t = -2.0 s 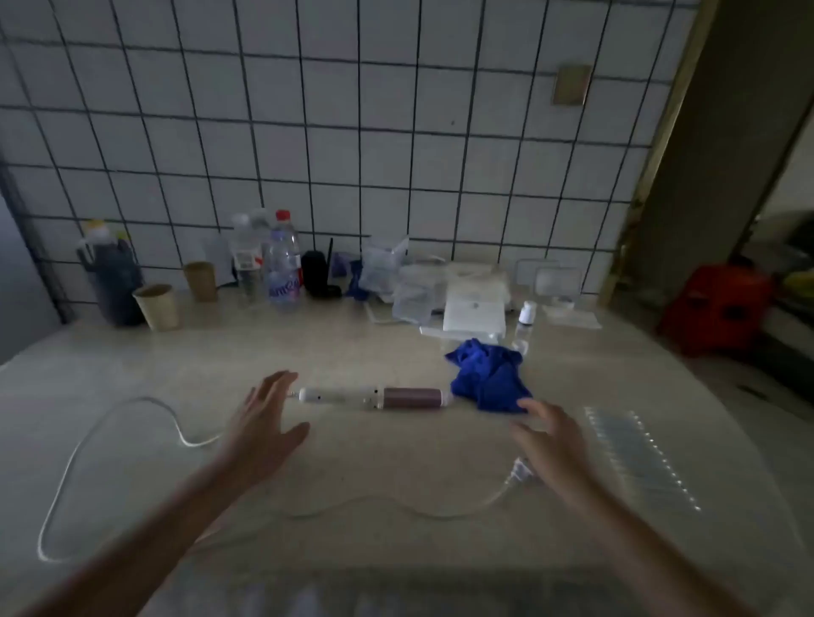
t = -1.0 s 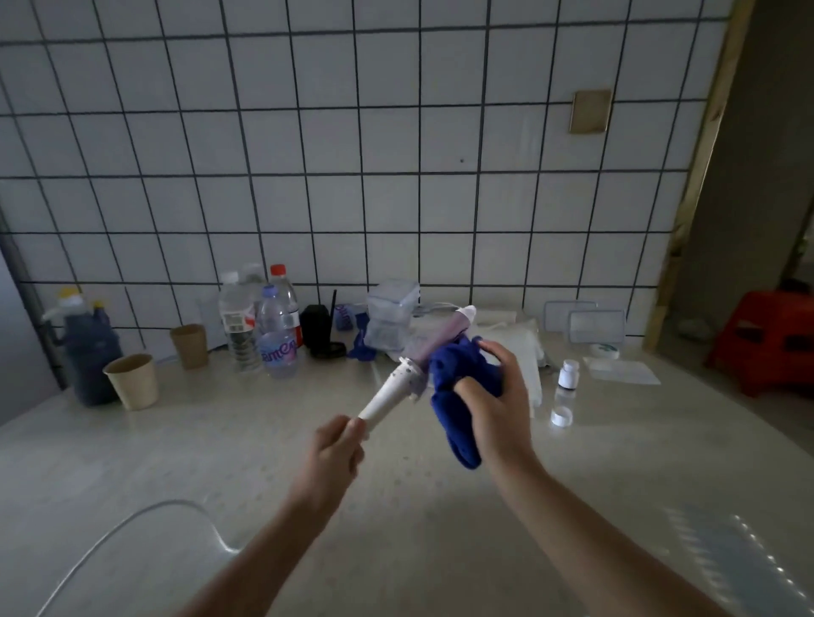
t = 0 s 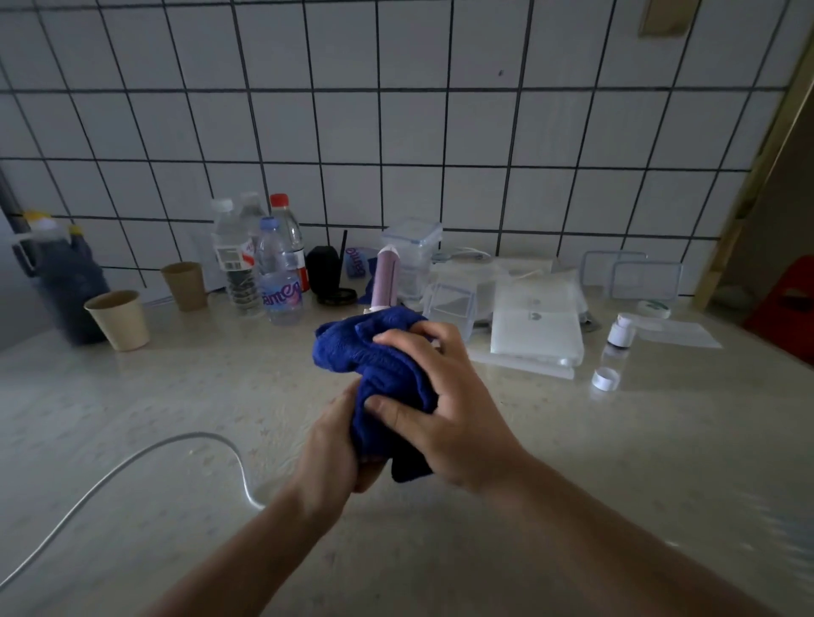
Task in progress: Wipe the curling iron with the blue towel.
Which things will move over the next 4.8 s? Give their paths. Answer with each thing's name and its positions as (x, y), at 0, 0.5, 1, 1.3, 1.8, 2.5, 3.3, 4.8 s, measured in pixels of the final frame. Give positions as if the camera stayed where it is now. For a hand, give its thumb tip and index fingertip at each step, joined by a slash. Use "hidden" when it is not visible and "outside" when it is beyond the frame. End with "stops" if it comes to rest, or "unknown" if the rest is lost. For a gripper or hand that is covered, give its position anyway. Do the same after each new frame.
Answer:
white and pink curling iron: (376, 343) (378, 328) (403, 326) (370, 332) (399, 306) (359, 316) (363, 302) (391, 328)
blue towel: (382, 379) (381, 391) (422, 372) (393, 435) (443, 344) (380, 403) (389, 390) (434, 358)
left hand: (364, 387)/(391, 423) (354, 379)/(378, 409) (378, 384)/(408, 406) (345, 379)/(383, 388) (366, 364)/(391, 401) (355, 365)/(382, 399) (356, 370)/(373, 378) (367, 372)/(394, 401)
right hand: (370, 402)/(374, 342) (377, 400)/(373, 353) (404, 356)/(409, 310) (377, 437)/(356, 386) (436, 338)/(443, 293) (386, 411)/(366, 363) (395, 387)/(378, 343) (432, 357)/(422, 315)

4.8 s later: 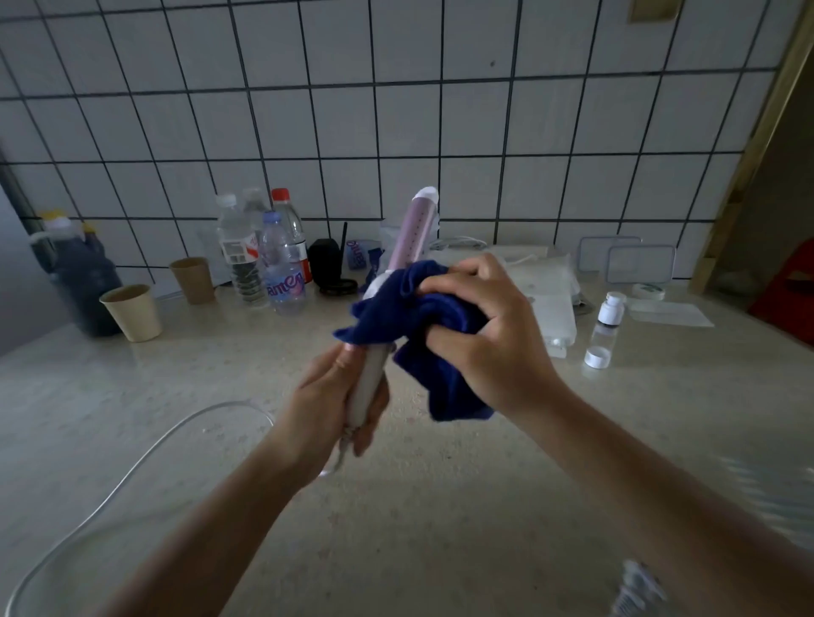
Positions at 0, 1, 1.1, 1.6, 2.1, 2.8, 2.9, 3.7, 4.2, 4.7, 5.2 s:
white and pink curling iron: (384, 305) (350, 331) (350, 325) (389, 344) (411, 359) (388, 341) (397, 351) (382, 345) stops
blue towel: (424, 331) (372, 414) (377, 389) (453, 307) (485, 294) (423, 356) (448, 328) (419, 364) (418, 363) (427, 351) (424, 345)
left hand: (363, 346)/(389, 372) (325, 335)/(364, 351) (339, 339)/(364, 361) (392, 350)/(404, 379) (418, 373)/(419, 368) (410, 382)/(383, 342) (414, 384)/(380, 353) (390, 360)/(371, 354) (380, 352)/(380, 373) (386, 358)/(392, 387) (382, 351)/(398, 374)
right hand: (422, 330)/(412, 292) (372, 421)/(339, 392) (381, 389)/(357, 354) (462, 289)/(459, 248) (490, 275)/(490, 230) (414, 335)/(403, 294) (449, 303)/(443, 259) (414, 343)/(402, 301) (410, 345)/(398, 302) (419, 335)/(408, 292) (421, 335)/(409, 294)

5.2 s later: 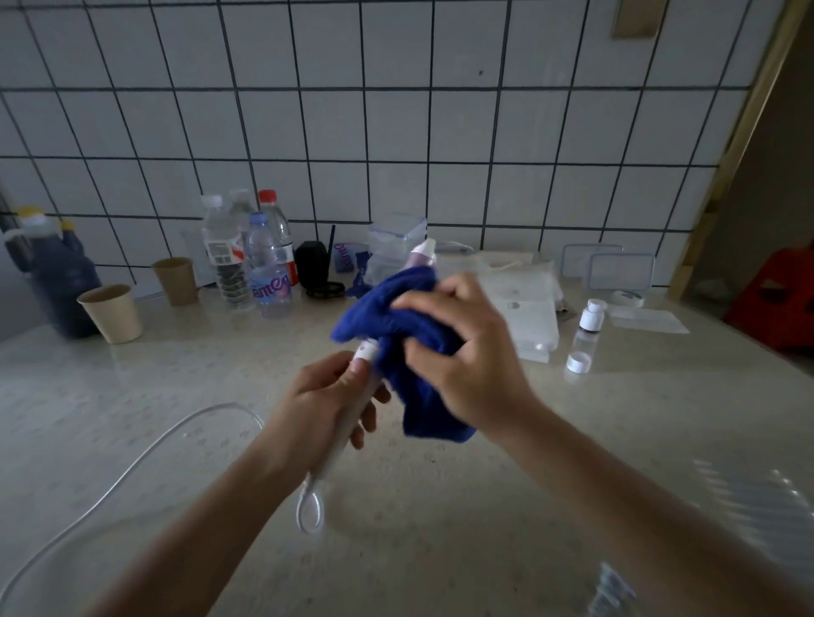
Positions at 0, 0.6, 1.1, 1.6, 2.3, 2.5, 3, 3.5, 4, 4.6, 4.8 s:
white and pink curling iron: (370, 349) (365, 363) (363, 366) (381, 378) (387, 372) (375, 369) (392, 378) (383, 368) (369, 363) (378, 374) (371, 375)
blue towel: (410, 350) (404, 350) (403, 363) (445, 336) (470, 345) (445, 378) (468, 348) (448, 350) (431, 381) (462, 361) (452, 401)
left hand: (368, 356)/(383, 378) (406, 394)/(381, 360) (375, 368)/(377, 380) (370, 360)/(403, 392) (370, 365)/(407, 379) (361, 366)/(399, 381) (376, 370)/(410, 393) (364, 363)/(398, 393) (357, 360)/(378, 395) (367, 364)/(395, 389) (360, 364)/(391, 391)
right hand: (407, 340)/(396, 299) (403, 349)/(391, 304) (398, 355)/(386, 310) (451, 315)/(451, 262) (454, 309)/(438, 275) (419, 349)/(406, 316) (462, 294)/(454, 276) (439, 305)/(439, 291) (411, 336)/(407, 317) (433, 325)/(426, 263) (418, 371)/(407, 341)

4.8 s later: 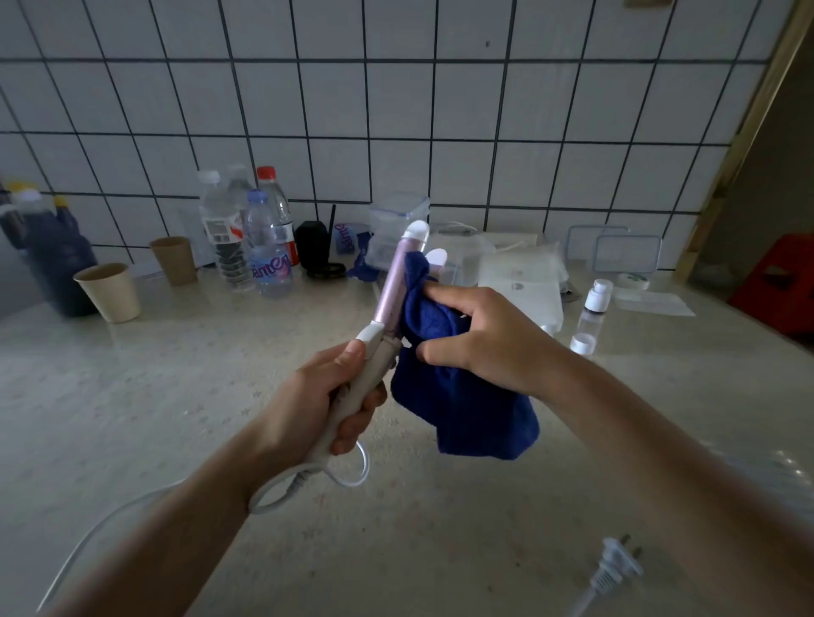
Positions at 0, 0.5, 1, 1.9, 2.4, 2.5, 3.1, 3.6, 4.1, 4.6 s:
white and pink curling iron: (374, 352) (382, 357) (376, 348) (368, 344) (369, 342) (370, 344) (331, 327) (333, 331) (341, 329) (384, 348)
blue towel: (455, 379) (472, 353) (438, 369) (438, 361) (428, 381) (434, 364) (463, 333) (456, 340) (456, 339) (483, 305)
left hand: (362, 341)/(394, 369) (371, 343)/(398, 382) (366, 341)/(388, 369) (358, 338)/(387, 368) (352, 336)/(384, 364) (359, 339)/(388, 370) (326, 312)/(373, 334) (323, 316)/(374, 347) (322, 308)/(380, 344) (363, 339)/(411, 367)
right hand: (421, 349)/(410, 319) (441, 313)/(430, 284) (413, 329)/(404, 302) (418, 308)/(419, 292) (402, 332)/(402, 319) (416, 311)/(415, 297) (462, 279)/(464, 271) (452, 286)/(453, 276) (453, 286)/(454, 274) (484, 256)/(472, 232)

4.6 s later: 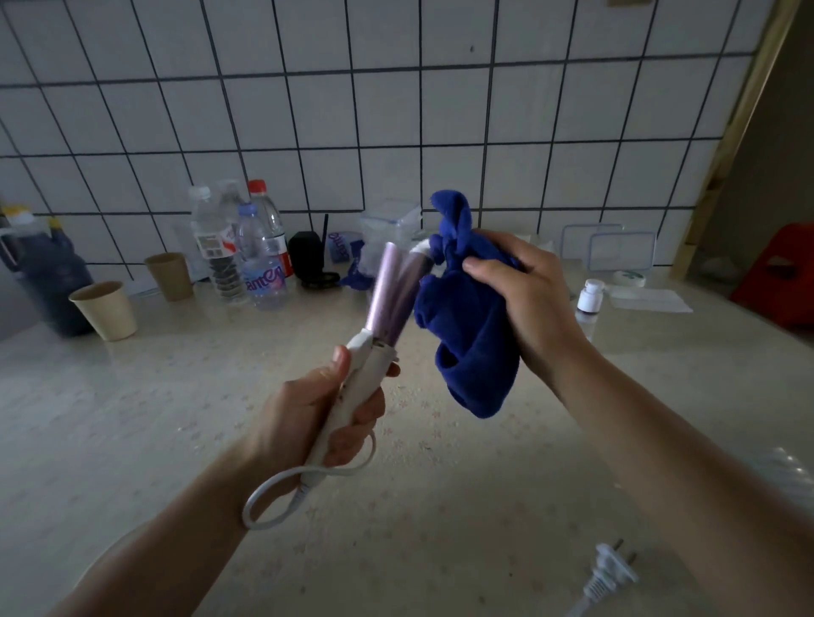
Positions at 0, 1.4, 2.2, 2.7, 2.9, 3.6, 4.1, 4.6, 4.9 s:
white and pink curling iron: (369, 359) (361, 367) (368, 375) (370, 373) (372, 379) (370, 377) (363, 375) (375, 380) (358, 372)
blue towel: (467, 312) (421, 369) (442, 362) (438, 346) (443, 350) (442, 360) (433, 401) (454, 351) (423, 391)
left hand: (347, 351)/(398, 376) (354, 349)/(375, 399) (360, 354)/(386, 395) (355, 350)/(382, 392) (363, 358)/(385, 398) (365, 359)/(385, 400) (350, 356)/(376, 392) (362, 361)/(390, 399) (346, 355)/(372, 394)
right hand: (466, 262)/(453, 239) (403, 307)/(404, 294) (420, 310)/(420, 303) (428, 294)/(421, 269) (437, 293)/(414, 266) (423, 309)/(417, 311) (390, 340)/(388, 338) (427, 305)/(418, 296) (391, 336)/(380, 316)

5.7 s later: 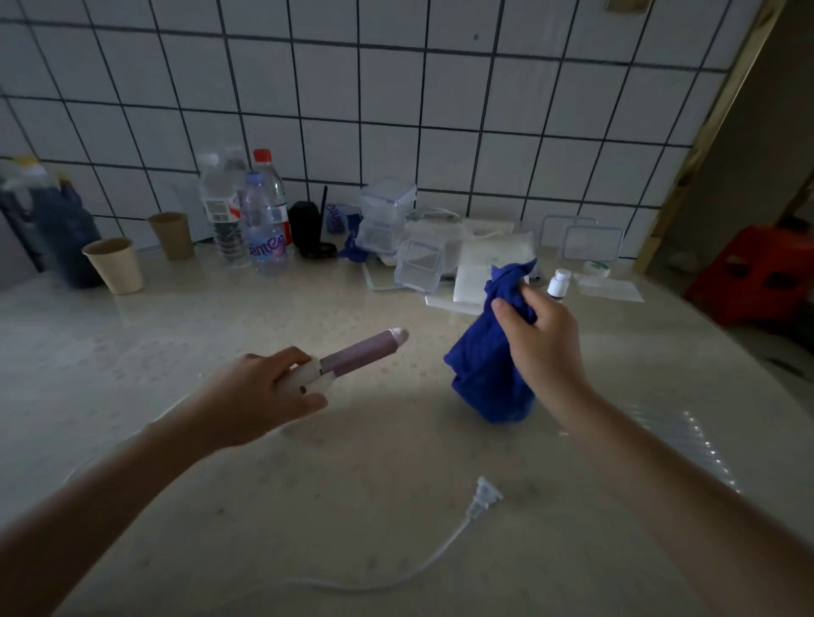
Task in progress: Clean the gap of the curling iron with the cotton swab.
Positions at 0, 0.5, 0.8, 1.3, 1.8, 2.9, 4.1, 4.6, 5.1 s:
white and pink curling iron: (305, 378) (299, 378) (299, 380) (299, 380) (299, 380) (299, 380) (304, 377) (333, 339) (379, 353)
blue towel: (493, 352) (455, 363) (465, 355) stops
white cotton swab: hidden hidden hidden hidden (585, 427) hidden (411, 394) (417, 349) (397, 367)
left hand: (322, 398)/(312, 370) (318, 389)/(306, 363) (328, 365)/(318, 350) (582, 435)/(575, 419) (567, 419)/(557, 418) (458, 379)/(434, 397) (329, 386)/(316, 382) (336, 322)/(367, 347) (369, 326)/(405, 357)
right hand: (499, 301)/(496, 314) (454, 343)/(451, 336) (552, 378)/(545, 377) (618, 433)/(605, 432) (606, 438)/(607, 434) (459, 388)/(507, 414) (423, 399)/(412, 413) (427, 353)/(417, 368) (415, 368)/(397, 365)

